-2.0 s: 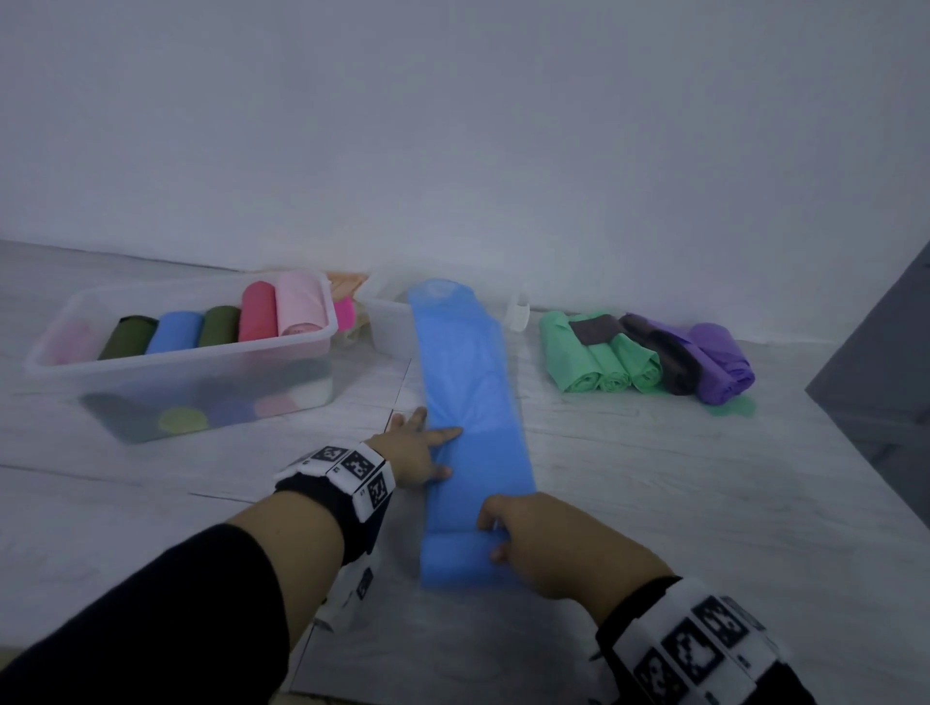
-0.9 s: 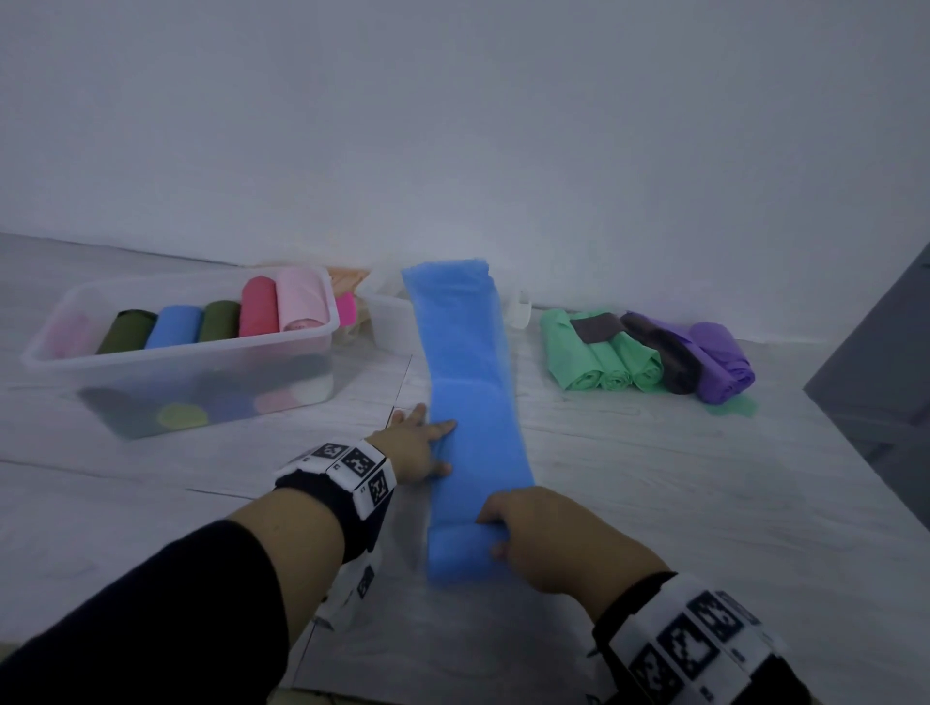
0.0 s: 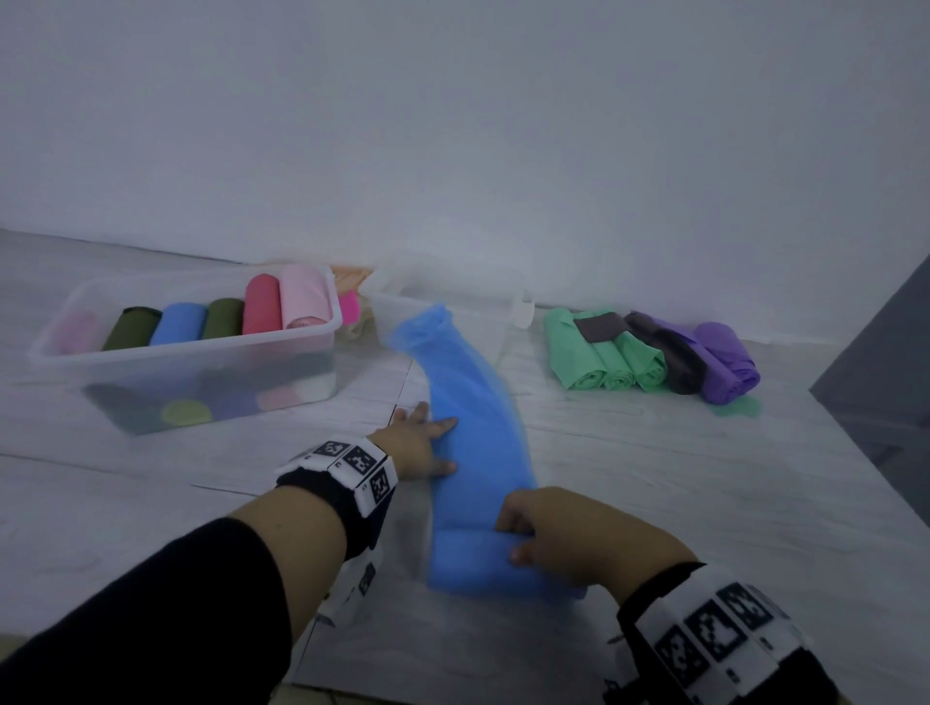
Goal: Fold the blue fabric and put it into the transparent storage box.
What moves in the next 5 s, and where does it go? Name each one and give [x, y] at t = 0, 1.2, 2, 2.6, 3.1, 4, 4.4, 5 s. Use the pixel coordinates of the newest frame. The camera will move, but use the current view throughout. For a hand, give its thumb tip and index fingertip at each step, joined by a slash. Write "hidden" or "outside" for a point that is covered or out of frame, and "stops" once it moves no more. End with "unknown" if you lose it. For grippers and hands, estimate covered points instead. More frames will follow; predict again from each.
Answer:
blue fabric roll: [477, 462] [481, 464] [481, 461] [477, 448] [480, 458] [480, 440] [479, 464] [477, 466]
left hand: [456, 464]/[452, 414] [449, 466]/[457, 418] [453, 466]/[458, 420] [451, 468]/[458, 420] [454, 466]/[453, 416] [434, 438]/[441, 421] [451, 444]/[452, 410] [450, 453]/[461, 417]
right hand: [507, 555]/[496, 530] [485, 554]/[473, 531] [486, 557]/[478, 519] [484, 495]/[485, 483] [497, 549]/[486, 494] [494, 486]/[493, 485] [497, 505]/[484, 476] [498, 480]/[486, 461]

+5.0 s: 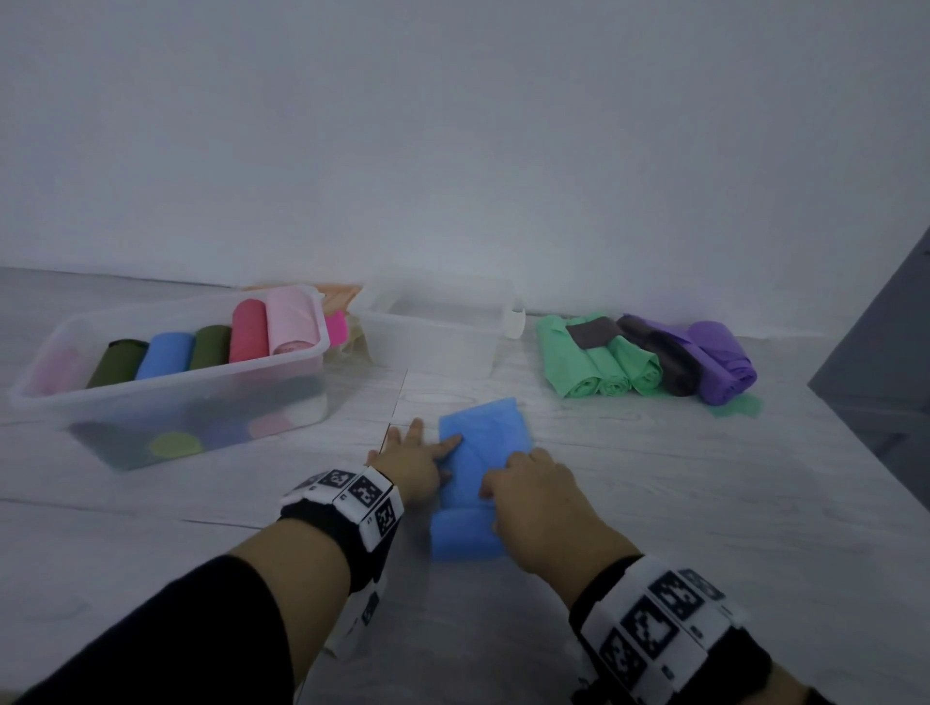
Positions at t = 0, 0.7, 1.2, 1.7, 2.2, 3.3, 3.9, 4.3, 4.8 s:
blue fabric roll: [474, 483] [472, 484] [470, 493] [470, 492] [474, 504] [480, 519] stops
left hand: [446, 470]/[456, 432] [461, 467]/[461, 410] [456, 475]/[456, 404] [446, 479]/[459, 446] [444, 460]/[439, 454] [451, 476]/[443, 474] [448, 479]/[435, 483] [447, 472]/[444, 476] [452, 483]/[445, 480]
right hand: [494, 498]/[482, 478] [497, 510]/[483, 496] [500, 506]/[483, 488] [499, 502]/[482, 487] [499, 539]/[486, 510] [497, 561]/[480, 513] [487, 528]/[483, 502] [490, 553]/[478, 503] [505, 506]/[485, 482]

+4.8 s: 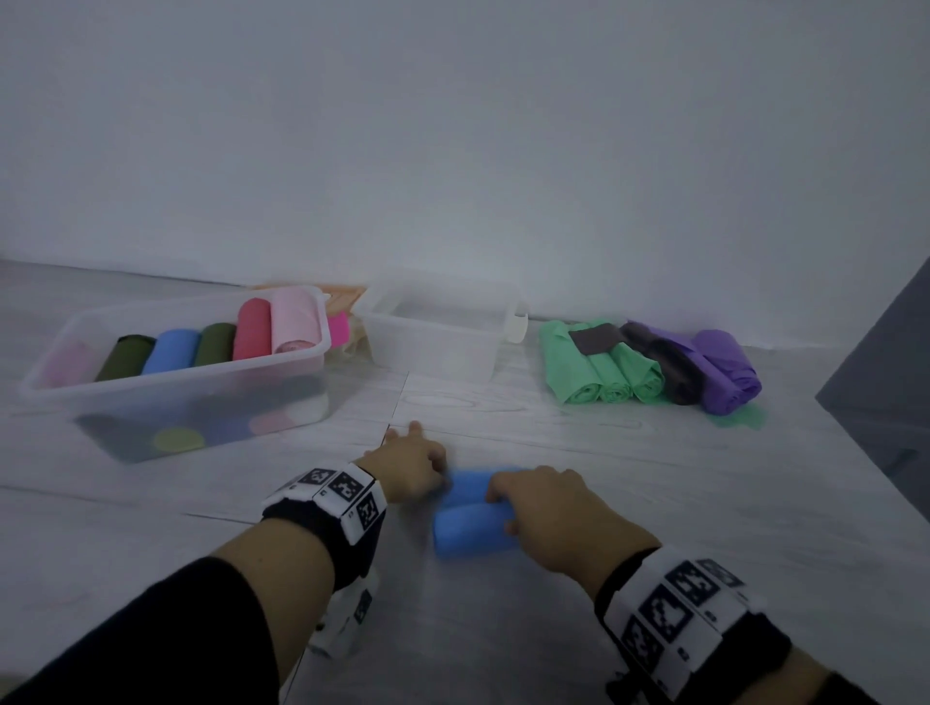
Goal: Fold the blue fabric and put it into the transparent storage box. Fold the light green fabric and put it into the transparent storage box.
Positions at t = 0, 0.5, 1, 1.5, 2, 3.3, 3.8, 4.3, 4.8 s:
blue fabric roll: [474, 520] [469, 506] [458, 498] [388, 504] [109, 454] [200, 337] [230, 354] [225, 342] [215, 328]
left hand: [448, 486]/[442, 482] [445, 483]/[441, 481] [409, 466]/[399, 472] [390, 477]/[389, 504] [113, 371]/[110, 362] [166, 272]/[172, 317] unknown
right hand: [499, 510]/[480, 486] [490, 518]/[486, 487] [495, 494]/[476, 469] [380, 519]/[377, 511] [79, 462]/[82, 407] [193, 320]/[210, 306] [209, 318]/[220, 316] [253, 321]/[264, 291] [367, 409]/[405, 378]

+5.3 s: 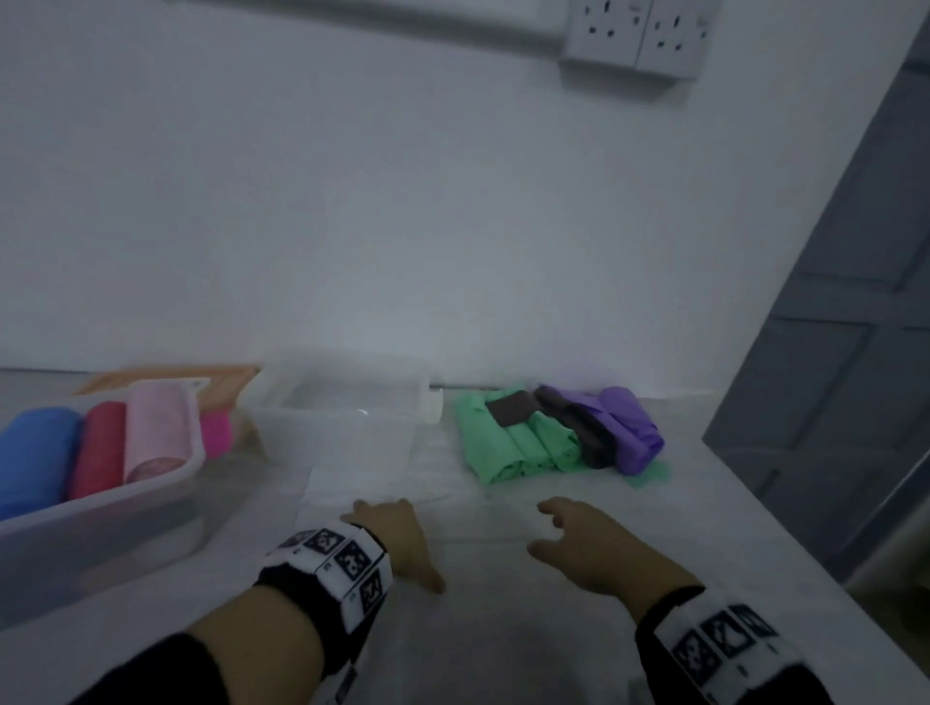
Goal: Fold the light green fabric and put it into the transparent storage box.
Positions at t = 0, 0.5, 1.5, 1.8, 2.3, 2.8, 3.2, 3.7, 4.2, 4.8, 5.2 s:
light green fabric roll: [487, 442] [482, 413] [466, 573] [456, 554] [452, 592] [472, 570] [551, 489] [556, 531] [554, 559] [551, 547] [548, 527]
left hand: [449, 587]/[401, 505] [440, 596]/[390, 517] [431, 501]/[407, 498] [407, 501]/[481, 576] [426, 533]/[451, 521] [442, 341]/[454, 319] [504, 249]/[480, 259] [534, 591]/[539, 568] [515, 605]/[504, 523] [510, 589]/[503, 521] [511, 571]/[506, 527]
right hand: [522, 543]/[536, 498] [474, 463]/[479, 435] [498, 621]/[488, 556] [512, 567]/[482, 519] [527, 677]/[460, 608] outside [599, 673]/[555, 604] [603, 673]/[547, 597] outside/[536, 648] [545, 636]/[527, 612] [544, 659]/[526, 585]

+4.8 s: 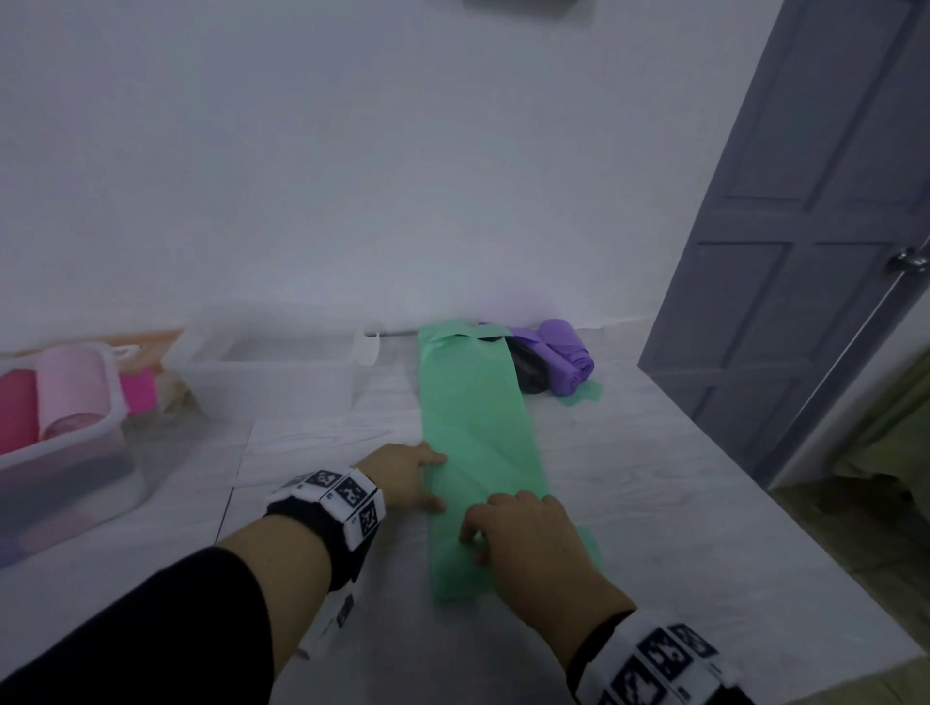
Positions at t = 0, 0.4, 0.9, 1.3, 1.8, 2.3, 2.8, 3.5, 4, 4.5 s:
light green fabric roll: [482, 462] [479, 446] [483, 460] [485, 479] [483, 473] [487, 464] [488, 492] [486, 496] [492, 510] [486, 510]
left hand: [447, 504]/[442, 447] [448, 488]/[445, 452] [448, 488]/[447, 449] [447, 497]/[446, 455] [436, 492]/[448, 456] [451, 489]/[448, 455] [447, 491]/[449, 453] [455, 505]/[448, 455] [462, 464]/[461, 439] [449, 392]/[425, 360]
right hand: [471, 533]/[457, 516] [472, 553]/[457, 495] [465, 580]/[462, 529] [467, 583]/[465, 552] [485, 559]/[466, 532] [493, 557]/[465, 514] [492, 582]/[469, 537] [491, 555]/[467, 532] [490, 588]/[467, 544] [484, 601]/[464, 548]

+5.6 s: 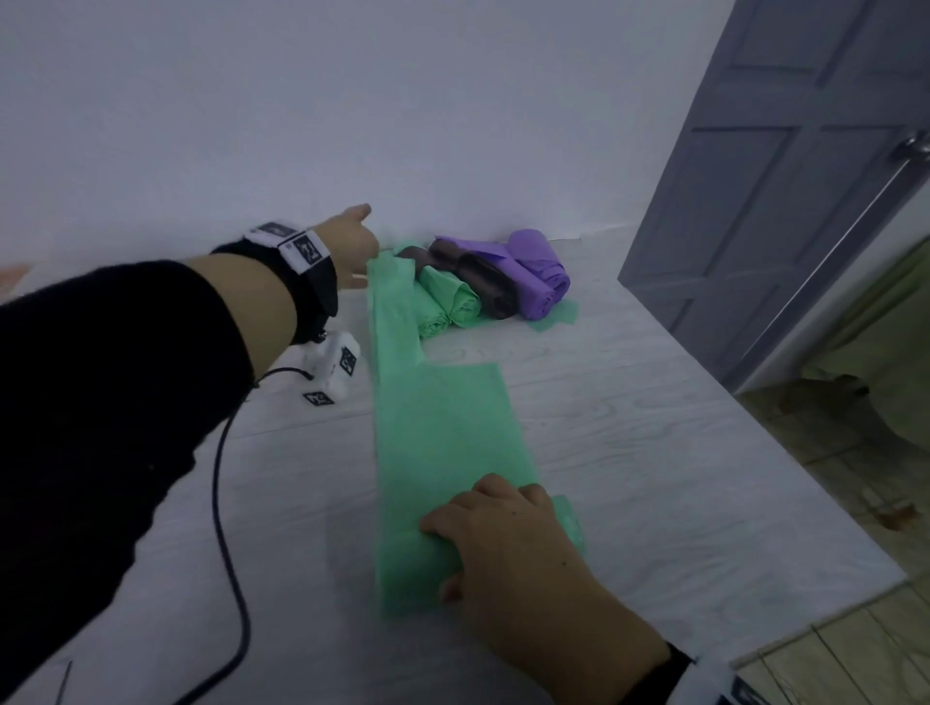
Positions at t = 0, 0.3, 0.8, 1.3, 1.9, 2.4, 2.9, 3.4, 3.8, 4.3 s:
light green fabric roll: [443, 458] [444, 473] [437, 474] [436, 478] [418, 487] [424, 504] [411, 490] [415, 491] [419, 511] [410, 492]
left hand: [373, 251]/[366, 212] [408, 347]/[399, 336] [399, 465]/[400, 396] [397, 460]/[400, 398] [395, 419]/[393, 374] [405, 456]/[391, 387] [402, 458]/[392, 387] [414, 446]/[385, 375] [394, 432]/[409, 394] [394, 448]/[414, 401]
right hand: [432, 573]/[415, 517] [435, 567]/[413, 514] [414, 577]/[404, 521] [435, 532]/[425, 511] [429, 534]/[406, 475] [431, 548]/[418, 505] [436, 513]/[418, 485] [439, 518]/[405, 480] [442, 530]/[409, 498] [429, 478]/[424, 463]

